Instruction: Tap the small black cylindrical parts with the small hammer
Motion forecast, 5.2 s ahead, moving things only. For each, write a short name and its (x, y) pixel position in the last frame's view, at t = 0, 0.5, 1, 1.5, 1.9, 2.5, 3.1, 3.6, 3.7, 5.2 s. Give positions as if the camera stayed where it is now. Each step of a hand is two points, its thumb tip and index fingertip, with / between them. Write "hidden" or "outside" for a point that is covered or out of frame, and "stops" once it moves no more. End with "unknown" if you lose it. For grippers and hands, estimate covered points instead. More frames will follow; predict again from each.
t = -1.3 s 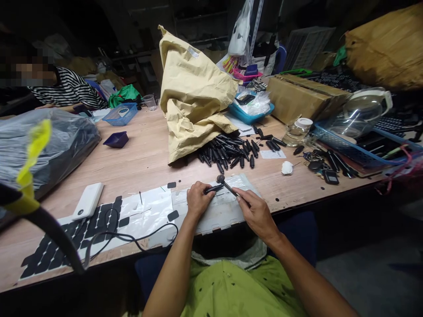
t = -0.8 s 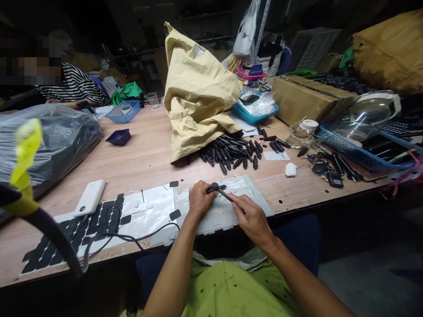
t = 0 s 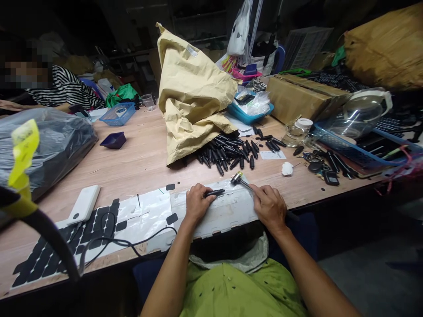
small hammer: (249, 187) (249, 187) (247, 187) (247, 188) (249, 185) (235, 197) (225, 199) (225, 198) (224, 200) (244, 186)
black cylindrical part: hidden hidden (216, 167) (211, 189) (213, 190) (214, 190) (214, 189) (215, 189) (215, 189) hidden
left hand: (213, 196)/(214, 193) (232, 250)/(234, 240) (220, 168)/(217, 172) (206, 193)/(208, 191) (209, 193)/(211, 190) (211, 192)/(213, 188) (209, 192)/(213, 190) (209, 193)/(213, 189) (209, 193)/(213, 189) (226, 248)/(232, 240)
right hand: (257, 193)/(248, 185) (256, 192)/(248, 185) (255, 193)/(246, 185) (254, 192)/(246, 184) (254, 192)/(245, 184) (239, 201)/(229, 193) (231, 203)/(221, 195) (233, 203)/(222, 194) (231, 204)/(220, 195) (251, 190)/(243, 184)

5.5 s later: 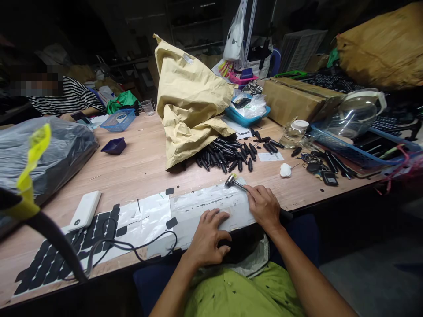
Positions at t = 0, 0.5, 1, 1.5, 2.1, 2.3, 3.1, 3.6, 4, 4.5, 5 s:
left hand: (227, 251)/(232, 244) (227, 250)/(232, 244) (227, 250)/(232, 244) (227, 250)/(232, 244) (228, 251)/(233, 245) (229, 250)/(232, 244) (229, 244)/(232, 242) (229, 243)/(232, 242) (226, 221)/(229, 221) stops
right hand: (250, 192)/(242, 186) (250, 192)/(242, 186) (250, 192)/(243, 186) (250, 192)/(243, 186) (250, 192)/(243, 186) (251, 193)/(243, 187) (251, 193)/(243, 186) (251, 193)/(244, 187) (251, 192)/(243, 187) (226, 159)/(225, 155) (219, 151)/(221, 153)

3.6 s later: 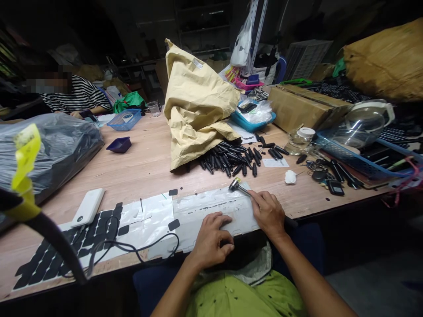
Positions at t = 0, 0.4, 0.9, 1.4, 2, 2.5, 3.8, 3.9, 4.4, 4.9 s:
small hammer: (247, 193) (248, 193) (251, 196) (251, 196) (251, 196) (251, 196) (249, 196) (252, 198) (254, 206) (244, 211)
black cylindrical part: hidden hidden hidden (226, 150) (278, 148) (269, 146) stops
black cylindrical part: hidden hidden hidden hidden hidden (236, 157) (213, 195) (211, 196) (214, 195) (217, 196)
left hand: (230, 249)/(233, 247) (228, 225)/(231, 226) (229, 223)/(232, 224) (230, 224)/(233, 225) (227, 223)/(231, 225) (229, 224)/(233, 225) (216, 205)/(215, 199) (215, 200)/(210, 195) (212, 199)/(213, 195) (214, 198)/(216, 194)
right hand: (254, 198)/(246, 191) (254, 198)/(246, 191) (230, 163)/(229, 158) (223, 154)/(225, 156) (273, 151)/(275, 150) (235, 158)/(232, 157) (246, 200)/(244, 200) (259, 200)/(257, 196) (257, 215)/(259, 214) (250, 220)/(240, 206)

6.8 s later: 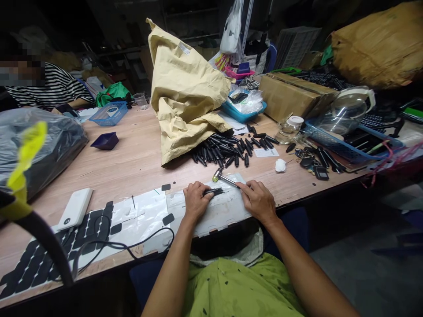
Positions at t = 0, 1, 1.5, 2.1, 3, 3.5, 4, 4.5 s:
black cylindrical part: (213, 191) (214, 193) (214, 194) (228, 225) hidden hidden hidden hidden
left hand: (210, 193)/(212, 191) (210, 195)/(212, 192) (211, 196)/(214, 193) (225, 227)/(226, 222) (227, 244)/(229, 235) (229, 251)/(227, 237) (229, 248)/(222, 241) (207, 163)/(205, 160)

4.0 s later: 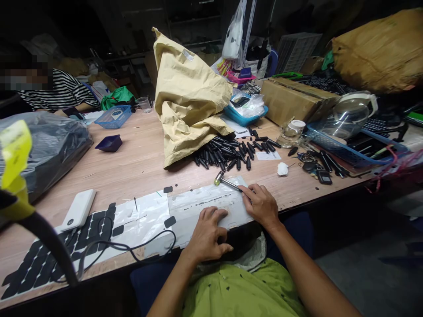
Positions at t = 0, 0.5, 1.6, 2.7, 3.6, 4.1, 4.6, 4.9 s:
small hammer: (237, 188) (236, 189) (236, 189) (229, 203) (239, 186) stops
black cylindrical part: hidden (205, 164) (207, 194) (208, 193) (214, 197) stops
left hand: (231, 252)/(224, 246) (209, 166)/(207, 162) (205, 197)/(209, 192) (210, 195)/(210, 192) (214, 198)/(216, 198) (212, 197)/(214, 197) (211, 196)/(213, 197) (208, 195)/(211, 198)
right hand: (245, 193)/(237, 186) (244, 194)/(236, 187) (240, 193)/(236, 186) (236, 211)/(224, 199) (245, 191)/(239, 186) stops

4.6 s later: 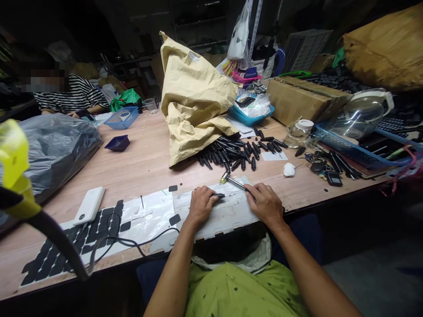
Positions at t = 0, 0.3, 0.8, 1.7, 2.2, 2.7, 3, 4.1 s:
small hammer: (243, 188) (243, 187) (242, 187) (241, 189) (241, 190) (241, 188) (241, 187) (236, 200)
black cylindrical part: (217, 195) (216, 195) (222, 213) hidden hidden hidden hidden hidden
black cylindrical part: hidden hidden hidden (233, 165) (236, 164) (210, 192) stops
left hand: (215, 195)/(217, 196) (212, 194)/(215, 198) (220, 213)/(221, 216) (232, 169)/(231, 166) (233, 167)/(232, 167) (208, 195)/(209, 191) (212, 194)/(212, 191) (214, 193)/(215, 189)
right hand: (249, 191)/(243, 186) (249, 191)/(243, 185) (249, 191)/(242, 185) (246, 191)/(240, 185) (244, 192)/(239, 185) (244, 191)/(240, 185) (244, 189)/(241, 186) (243, 207)/(231, 195)

